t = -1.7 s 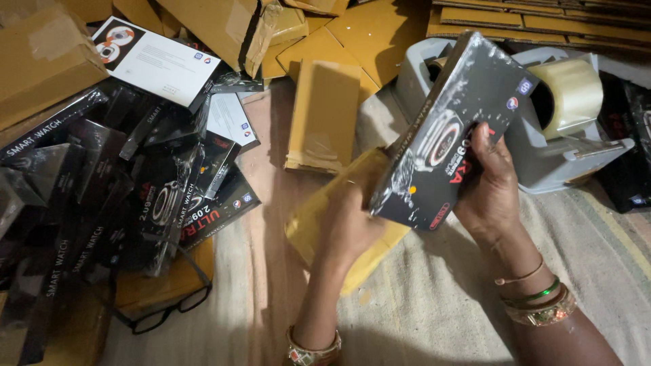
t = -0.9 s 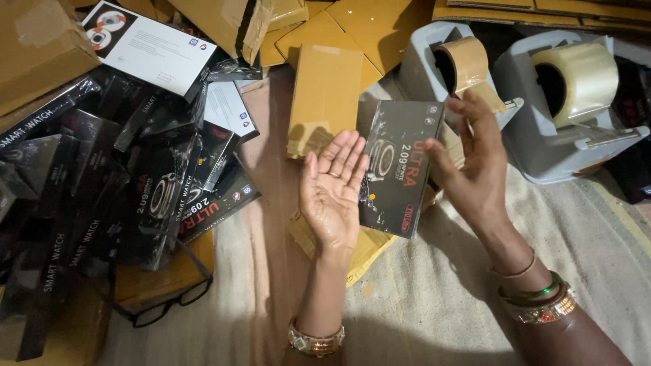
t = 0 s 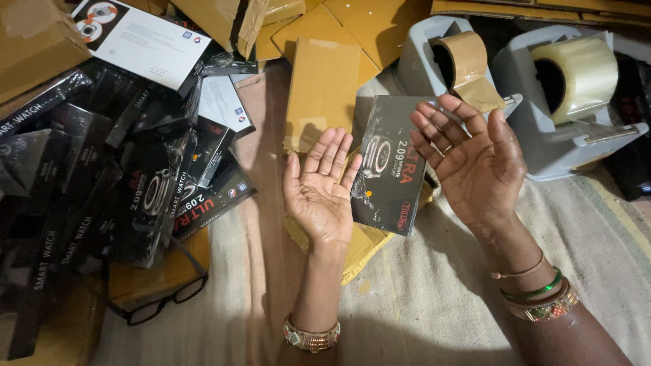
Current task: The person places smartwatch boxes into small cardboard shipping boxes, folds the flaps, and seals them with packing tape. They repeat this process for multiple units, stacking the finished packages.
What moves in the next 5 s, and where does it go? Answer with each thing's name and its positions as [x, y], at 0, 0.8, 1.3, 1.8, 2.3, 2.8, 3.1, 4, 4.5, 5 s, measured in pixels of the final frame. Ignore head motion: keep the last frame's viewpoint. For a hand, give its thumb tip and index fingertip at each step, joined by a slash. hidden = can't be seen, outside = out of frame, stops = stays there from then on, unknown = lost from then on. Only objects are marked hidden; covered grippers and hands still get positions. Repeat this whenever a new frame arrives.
black ULTRA smartwatch box: [391, 165] [391, 165] [400, 151] [455, 91] [455, 96] [454, 97] [473, 82] [460, 98] [460, 94] [476, 106]
worn, creased cardboard shipping box: [358, 236] [358, 236] [359, 216] [358, 205] [358, 216] [357, 209] [367, 208] [394, 223] [395, 217] [406, 228]
left hand: [288, 158]/[331, 132] [307, 151]/[335, 132] [386, 254]/[359, 154] [365, 221]/[372, 201] [308, 219]/[297, 221] [374, 259]/[337, 227] [354, 242]/[355, 216] [383, 279]/[392, 215] [406, 252]/[380, 214] [411, 305]/[404, 296]
right hand: [504, 111]/[444, 101] [476, 115]/[439, 109] [407, 150]/[446, 105] [469, 112]/[476, 93] [474, 112]/[480, 90] [474, 115]/[479, 92] [496, 110]/[497, 83] [483, 116]/[485, 85] [484, 108]/[488, 87] [507, 111]/[496, 85]

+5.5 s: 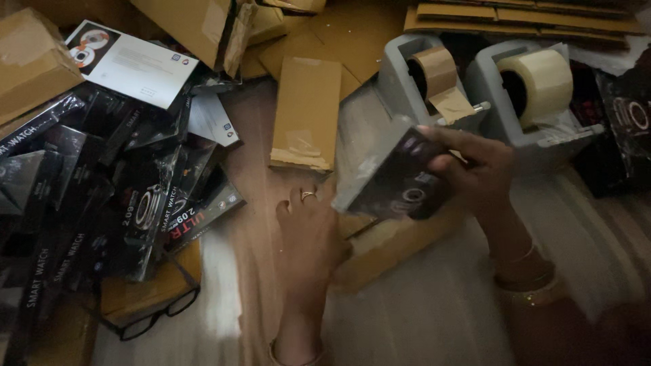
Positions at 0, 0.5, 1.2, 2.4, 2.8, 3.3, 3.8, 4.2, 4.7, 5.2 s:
black ULTRA smartwatch box: [399, 175] [375, 224] [366, 218] [358, 213] [358, 213] [358, 213] [358, 213] [358, 213] [358, 213] hidden
worn, creased cardboard shipping box: [389, 234] [386, 225] [378, 215] [372, 223] [374, 217] [375, 218] [379, 211] [380, 220] stops
left hand: [340, 241]/[330, 180] [328, 209]/[322, 210] [314, 185]/[306, 168] [303, 193]/[306, 168] [307, 205]/[306, 183] [314, 208]/[305, 188] [336, 188]/[322, 164] [381, 306]/[361, 175] [331, 222]/[327, 185] [345, 231]/[328, 213]
right hand: [433, 159]/[431, 127] [397, 203]/[383, 182] [395, 208]/[381, 206] [386, 204]/[377, 160] [407, 180]/[410, 136] [425, 175]/[418, 139] [430, 222]/[410, 179] [427, 180]/[424, 159] [434, 232]/[414, 191] [429, 210]/[425, 166]

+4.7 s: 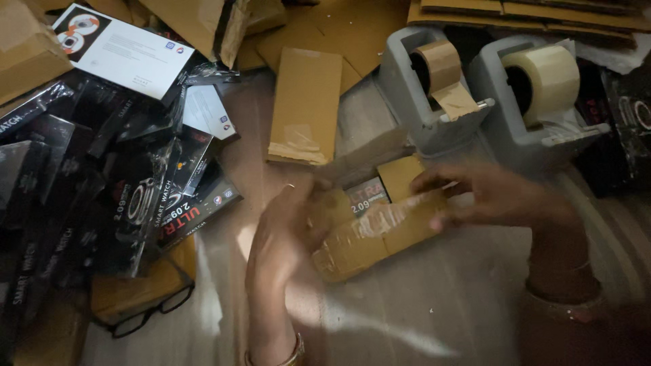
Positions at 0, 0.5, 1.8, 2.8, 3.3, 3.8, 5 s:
worn, creased cardboard shipping box: [376, 219] [377, 215] [372, 165] [364, 190] [372, 190] [363, 188] [325, 180]
left hand: [330, 219]/[326, 181] [343, 229]/[327, 210] [370, 190]/[344, 145] [362, 187]/[344, 173] [366, 181]/[350, 168] [361, 179]/[354, 169] [327, 169]/[319, 158]
right hand: [434, 231]/[414, 189] [429, 208]/[425, 163] [421, 144]/[405, 116] [373, 181]/[391, 139] [374, 203]/[397, 140] [359, 195]/[382, 136] [345, 226]/[336, 188]

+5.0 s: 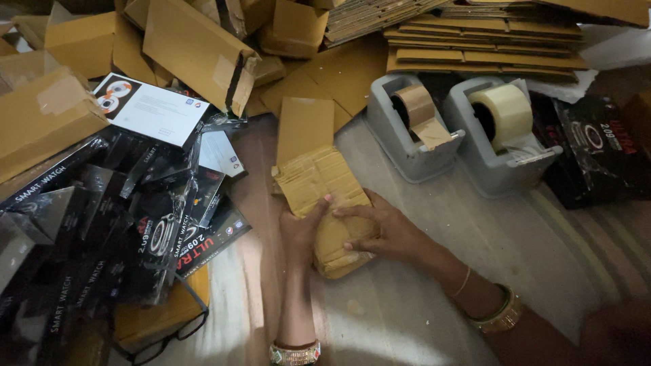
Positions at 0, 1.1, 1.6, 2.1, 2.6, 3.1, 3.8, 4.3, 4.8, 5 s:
worn, creased cardboard shipping box: [325, 208] [326, 208] [325, 206] [325, 206] [325, 206] [325, 206] [325, 206] [333, 211] [341, 214] [342, 213]
grey dispenser with brown tape: [414, 126] [414, 126] [409, 120] [405, 115] [398, 116] [404, 118] [409, 123] stops
strip of brown packing tape: hidden hidden hidden hidden hidden [422, 135] [434, 168] [350, 195] [340, 208] [339, 208]
left hand: [327, 198]/[319, 189] [327, 197]/[276, 185] [392, 187]/[372, 152] [401, 184]/[391, 118] [411, 171]/[408, 106] [412, 164]/[416, 108] [379, 182]/[365, 132] [318, 207]/[309, 200] [333, 216]/[327, 203] [333, 215]/[331, 207]
right hand: [345, 249]/[336, 214] [434, 142]/[445, 130] [397, 172]/[456, 111] [396, 160]/[432, 125] [416, 131]/[423, 134] [428, 130]/[434, 135] [445, 169]/[453, 169] [360, 195]/[360, 190] [348, 205]/[344, 200] [344, 207]/[339, 203]

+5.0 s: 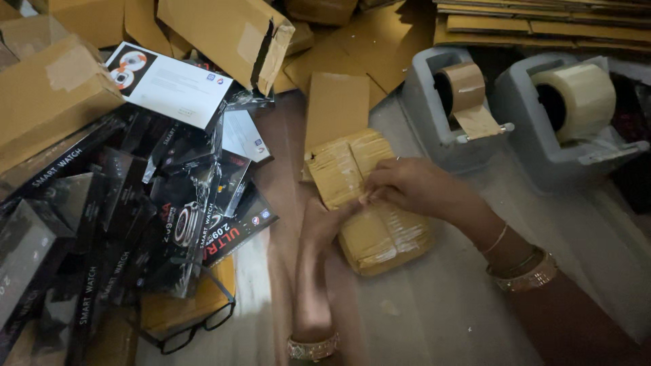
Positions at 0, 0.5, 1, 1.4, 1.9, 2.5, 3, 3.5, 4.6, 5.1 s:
worn, creased cardboard shipping box: [368, 201] [367, 202] [369, 200] [368, 201] [366, 200] [364, 200] [366, 200] [356, 190] [362, 154] [334, 145]
strip of brown packing tape: [368, 197] [370, 193] [371, 191] [372, 190] [372, 190] [372, 190] [372, 190] [363, 182] [371, 146] [344, 137]
left hand: [359, 203]/[356, 193] [365, 206]/[359, 192] [364, 212]/[360, 196] [355, 196]/[352, 182] [356, 197]/[355, 188] [355, 177]/[351, 174] [327, 171]/[309, 164] [326, 169]/[325, 166] [383, 206]/[368, 177] [364, 191]/[352, 173]
right hand: [374, 198]/[370, 194] [372, 183]/[373, 127] [365, 162]/[388, 113] [376, 232]/[373, 130] [371, 212]/[386, 120] [357, 201]/[390, 119] [368, 176]/[396, 124] [369, 204]/[383, 128] [393, 142]/[390, 120] [368, 184]/[374, 126]

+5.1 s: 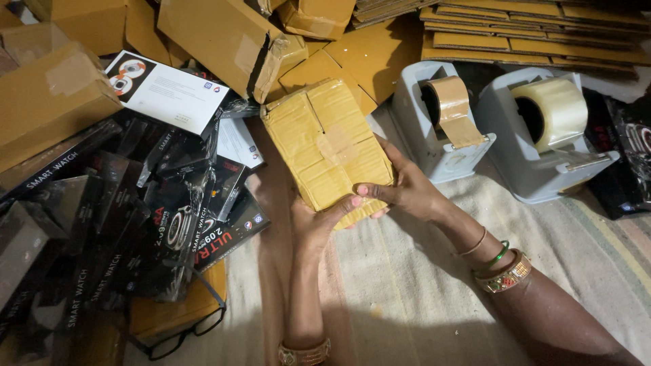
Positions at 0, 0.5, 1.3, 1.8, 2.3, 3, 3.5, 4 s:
worn, creased cardboard shipping box: [328, 153] [325, 146] [341, 133] [110, 158] outside stops
black ULTRA smartwatch box: [224, 188] [224, 188] [224, 188] [214, 181] [205, 174] [274, 177] [388, 211] [406, 205]
smooth small cardboard shipping box: [330, 117] [330, 117] [330, 117] [330, 117] [330, 117] [330, 117] [330, 117] [343, 138]
strip of brown packing tape: [337, 145] [335, 141] [345, 127] [184, 106] outside outside hidden hidden
left hand: [356, 197]/[345, 181] [356, 195]/[342, 173] [303, 194]/[324, 174] [301, 200]/[320, 195] [309, 171]/[319, 169] [329, 177]/[329, 175] [298, 181]/[311, 183] [306, 168]/[285, 165]
right hand: [360, 191]/[366, 135] [360, 189]/[369, 128] [376, 173]/[380, 127] [155, 178]/[158, 128] [218, 187]/[216, 154] [313, 155]/[309, 146] [439, 193]/[431, 180] [442, 166]/[438, 172]

